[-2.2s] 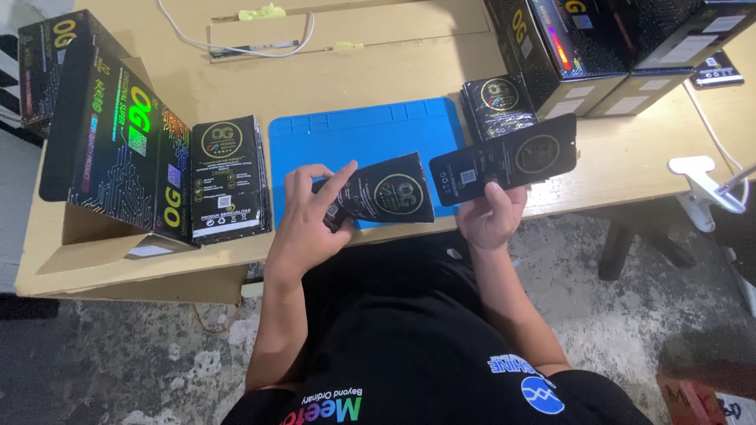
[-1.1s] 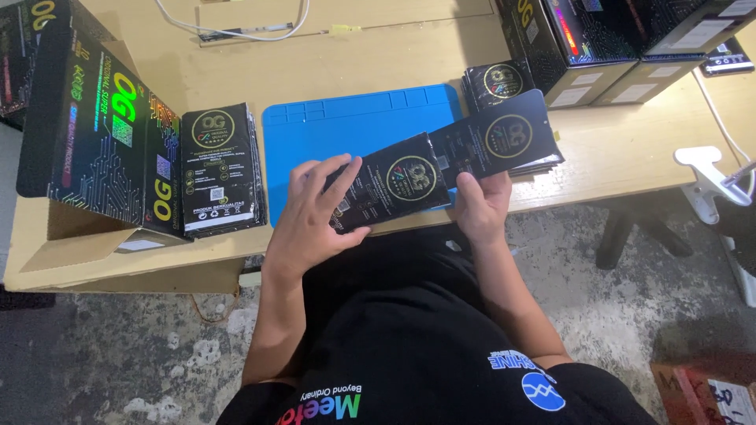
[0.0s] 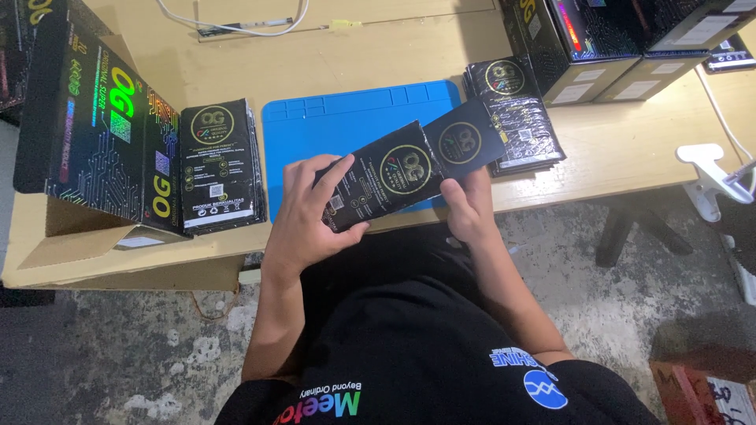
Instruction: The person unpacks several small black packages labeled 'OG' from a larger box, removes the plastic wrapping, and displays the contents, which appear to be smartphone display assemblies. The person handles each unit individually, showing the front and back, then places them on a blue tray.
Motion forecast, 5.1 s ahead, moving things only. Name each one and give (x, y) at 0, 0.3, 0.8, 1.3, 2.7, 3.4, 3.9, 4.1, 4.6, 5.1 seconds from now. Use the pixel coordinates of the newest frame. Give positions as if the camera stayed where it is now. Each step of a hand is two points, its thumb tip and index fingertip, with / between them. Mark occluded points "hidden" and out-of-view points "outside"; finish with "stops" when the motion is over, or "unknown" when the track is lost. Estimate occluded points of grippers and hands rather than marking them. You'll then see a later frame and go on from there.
black OG bubble sleeve: (380, 178) (379, 177) (377, 177) (370, 164) (505, 121) (516, 119) (519, 115) stops
black phone screen panel with OG film: (464, 139) (448, 149) hidden hidden hidden hidden hidden hidden hidden hidden
black OG bubble sleeve: (217, 162) (217, 162) (217, 162) (217, 162) (217, 162) (217, 162) (217, 162) (217, 162) (217, 192) (336, 201)
left hand: (367, 225)/(354, 155) (366, 228)/(351, 158) (365, 229)/(347, 158) (366, 219)/(329, 147) (389, 214)/(386, 174) (375, 233)/(381, 217) (235, 253)/(230, 211) (238, 243)/(236, 210) (209, 238)/(217, 238) (299, 268)/(300, 259)
right hand: (450, 180)/(447, 135) (436, 188)/(426, 147) (431, 198)/(428, 140) (422, 209)/(410, 184) (561, 170)/(540, 166) (518, 183)/(538, 154) (522, 171)/(542, 142) (526, 177)/(556, 139) (535, 206)/(531, 198) (442, 185)/(448, 121)

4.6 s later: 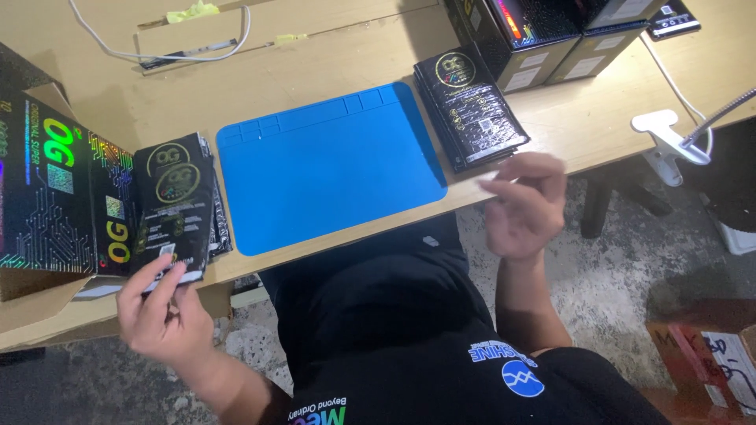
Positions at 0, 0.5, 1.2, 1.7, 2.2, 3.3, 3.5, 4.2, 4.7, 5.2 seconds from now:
black OG bubble sleeve: (175, 221) (297, 213) (318, 193) (308, 199) (294, 188) (285, 175) (293, 176) (280, 165) stops
black phone screen panel with OG film: hidden hidden hidden hidden (375, 171) (410, 109) (388, 120) (354, 170) (344, 190) (338, 184)
left hand: (175, 268)/(181, 267) (269, 285)/(270, 275) (326, 238)/(279, 171) (319, 227)/(276, 180) (299, 213)/(251, 166) (323, 212)/(268, 195) (325, 221)/(297, 195) (323, 233)/(291, 184) (308, 232)/(306, 220) (305, 230)/(303, 221)
right hand: (488, 192)/(483, 184) (394, 183)/(393, 120) (392, 171)/(395, 168) (360, 192)/(347, 185) (380, 181)/(368, 184) (457, 150)/(444, 138) (439, 150)/(425, 140) (414, 165)/(394, 159) (396, 176)/(377, 172) (407, 166)/(401, 156)

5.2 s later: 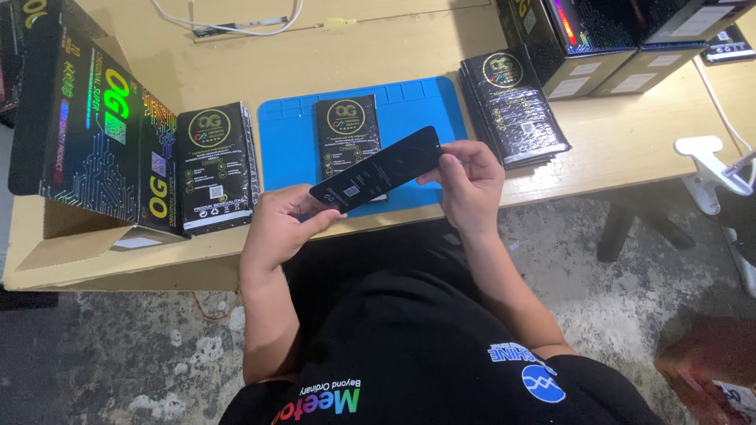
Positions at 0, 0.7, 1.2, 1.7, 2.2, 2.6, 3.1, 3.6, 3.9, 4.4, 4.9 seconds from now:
black phone screen panel with OG film: (376, 171) (376, 174) (363, 155) (352, 148) (352, 144) (353, 153) (360, 155) (363, 158) (363, 163) (364, 168) (365, 177)
left hand: (337, 213)/(336, 204) (338, 221)/(337, 204) (319, 212)/(315, 195) (310, 199)/(307, 177) (311, 198)/(307, 176) (314, 207)/(307, 180) (314, 202)/(310, 178) (313, 204)/(306, 175) (314, 205)/(308, 178) (315, 210)/(312, 182) (313, 212)/(311, 182)
right hand: (446, 162)/(442, 151) (435, 168)/(435, 166) (405, 193)/(407, 194) (412, 202)/(414, 201) (432, 185)/(430, 186) (437, 179)/(436, 181) (440, 179)/(438, 180) (437, 175)/(436, 177) (438, 174)/(437, 175) (449, 166)/(445, 166) (448, 170)/(441, 178)

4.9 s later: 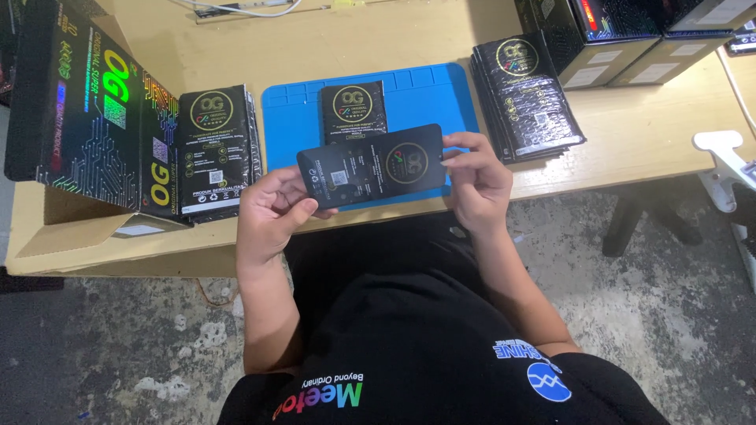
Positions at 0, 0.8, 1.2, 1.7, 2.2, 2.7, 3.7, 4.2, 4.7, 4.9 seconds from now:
black phone screen panel with OG film: (371, 166) (361, 186) (368, 191) (374, 191) (372, 189) (375, 192) (370, 191) (357, 146) (369, 103) (372, 102)
left hand: (317, 201)/(315, 171) (289, 182)/(305, 191) (298, 186)/(313, 201) (305, 185)/(321, 197) (307, 184)/(319, 195) (319, 196)/(326, 206) (309, 187)/(316, 198) (309, 176)/(314, 178) (335, 177)/(334, 165) (339, 176)/(335, 161)
right hand: (457, 160)/(450, 169) (435, 185)/(435, 187) (442, 180)/(440, 183) (449, 162)/(445, 169) (449, 159)/(445, 165) (451, 155)/(445, 161) (454, 178)/(453, 193) (450, 166)/(443, 173) (358, 232)/(335, 173) (364, 213)/(347, 155)

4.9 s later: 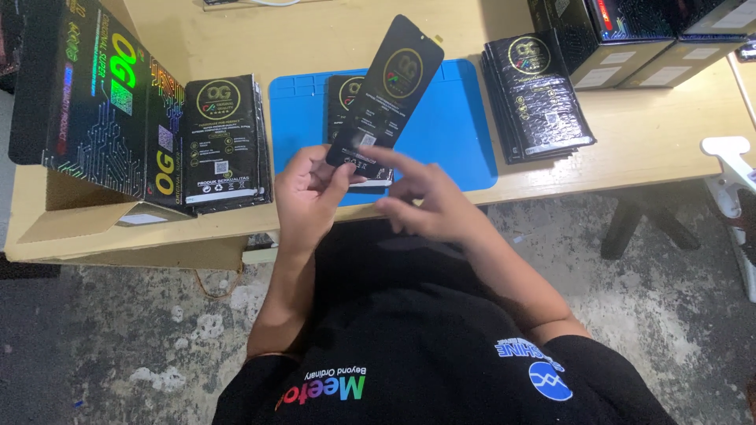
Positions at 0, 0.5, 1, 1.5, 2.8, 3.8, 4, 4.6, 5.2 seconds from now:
black phone screen panel with OG film: (385, 96) (373, 104) (389, 95) (387, 105) (409, 119) (411, 120) (420, 128) (427, 130) (429, 132)
left hand: (348, 169)/(345, 154) (337, 168)/(331, 155) (379, 170)/(365, 144) (383, 171)/(376, 147) (394, 183)/(390, 161) (392, 185)/(391, 164) (396, 190)/(395, 168) stops
right hand: (374, 208)/(358, 149) (416, 147)/(417, 95) (369, 175)/(367, 156) (384, 163)/(377, 159) (409, 147)/(400, 141) (435, 132)/(415, 108) (440, 130)/(433, 107) (479, 116)/(444, 104) (470, 116)/(445, 110)

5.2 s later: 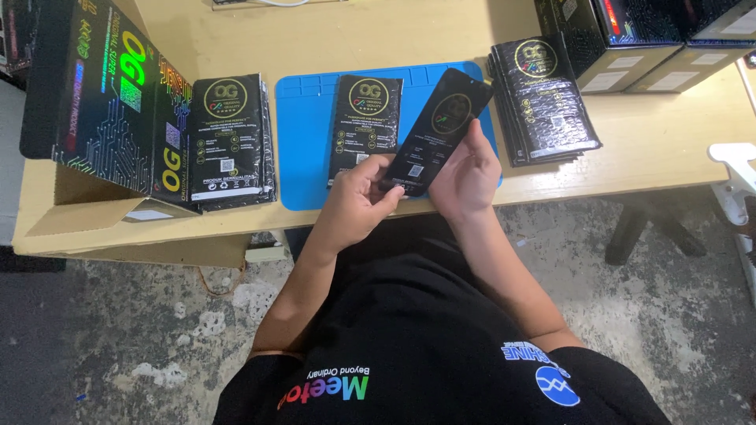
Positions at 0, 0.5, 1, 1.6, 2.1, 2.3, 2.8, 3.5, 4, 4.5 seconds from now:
black phone screen panel with OG film: (436, 132) (439, 141) (418, 117) (428, 123) (431, 125) (422, 137) (375, 180) stops
left hand: (404, 190)/(406, 169) (405, 194)/(410, 171) (392, 179)/(395, 160) (377, 164)/(395, 156) (369, 158)/(388, 149) (345, 156)/(390, 146) (353, 157)/(353, 132) (339, 155)/(348, 135) (334, 154)/(349, 129) (304, 142)/(345, 131)
right hand: (477, 117)/(452, 110) (484, 119)/(471, 101) (435, 140)/(422, 127) (430, 149)/(421, 135) (429, 154)/(421, 140) (429, 153)/(420, 151) (381, 189)/(377, 198) (379, 189)/(366, 197) (378, 188)/(368, 196) (381, 185)/(371, 194)

